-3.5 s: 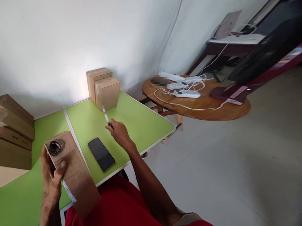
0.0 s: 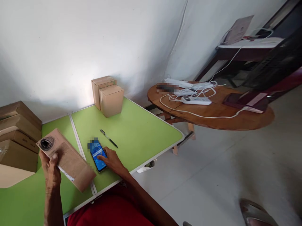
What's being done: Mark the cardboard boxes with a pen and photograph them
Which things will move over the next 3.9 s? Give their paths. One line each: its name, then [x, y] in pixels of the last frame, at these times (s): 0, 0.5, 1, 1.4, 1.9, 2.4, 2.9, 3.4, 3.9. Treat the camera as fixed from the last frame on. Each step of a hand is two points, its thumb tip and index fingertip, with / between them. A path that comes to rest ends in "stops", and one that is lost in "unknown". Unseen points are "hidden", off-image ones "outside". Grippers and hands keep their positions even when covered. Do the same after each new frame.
tall cardboard box with white label: [67, 159] [72, 159] [117, 132] [122, 107] [113, 98] [118, 101] [118, 104] stops
cardboard box with torn corner: [17, 163] [17, 163] [17, 163] [17, 163] [17, 163] [17, 163] [17, 163] outside [22, 166]
right hand: [99, 157]/[101, 156] [74, 171]/[76, 148] [125, 116]/[112, 123] [138, 102]/[121, 111] [116, 106]/[119, 109] [120, 109]/[122, 111] [119, 116]/[127, 113] [13, 186]/[28, 158] [50, 169]/[51, 148]

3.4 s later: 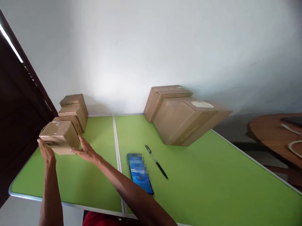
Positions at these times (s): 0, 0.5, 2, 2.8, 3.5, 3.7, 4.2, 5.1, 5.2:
pen: [157, 162] [157, 162] [157, 162] [157, 162] [157, 162] [157, 162] [157, 162] [147, 136] [147, 136]
cardboard box with torn corner: [60, 137] [83, 143] [116, 142] [116, 149] [117, 146] [119, 146] [120, 145] [116, 147] [116, 147]
right hand: [66, 151]/[76, 135] [94, 155]/[96, 137] [118, 162]/[118, 145] [123, 135]/[119, 142] [118, 128]/[117, 131] [118, 128]/[113, 129] [154, 152]/[156, 152] [131, 130]/[127, 132] [130, 131]/[127, 133]

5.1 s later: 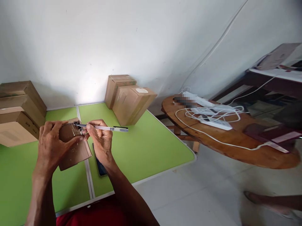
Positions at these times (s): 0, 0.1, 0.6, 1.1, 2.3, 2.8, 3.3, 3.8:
pen: [102, 127] [102, 127] [103, 129] [116, 114] [107, 144] hidden hidden hidden
smartphone: [101, 164] [101, 164] [101, 164] [101, 164] [100, 154] [113, 152] [84, 138] [88, 143]
cardboard box with torn corner: [74, 146] [74, 146] [74, 146] [74, 144] [75, 141] [74, 141] [68, 148] [69, 146]
left hand: [80, 135]/[68, 123] [78, 135]/[68, 123] [77, 134]/[67, 123] [77, 133]/[67, 123] [79, 130]/[67, 120] [77, 135]/[68, 121] [70, 135]/[68, 125] [70, 136]/[68, 123]
right hand: [86, 125]/[85, 127] [86, 125]/[85, 127] [84, 130]/[85, 133] [100, 117]/[101, 120] [95, 169]/[105, 156] [109, 163]/[108, 153] [77, 156]/[80, 142] [83, 162]/[84, 143]

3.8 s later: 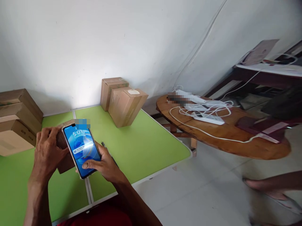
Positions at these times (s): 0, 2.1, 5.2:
smartphone: [82, 148] [90, 159] [90, 159]
tall cardboard box with white label: [128, 107] [128, 107] [149, 98]
cardboard box with torn corner: [65, 152] [78, 129] [147, 133]
left hand: [67, 141]/[63, 129] [70, 140]/[65, 119] [149, 106]/[145, 97]
right hand: [78, 168]/[79, 148] [82, 134]/[89, 127] [163, 89]/[173, 83]

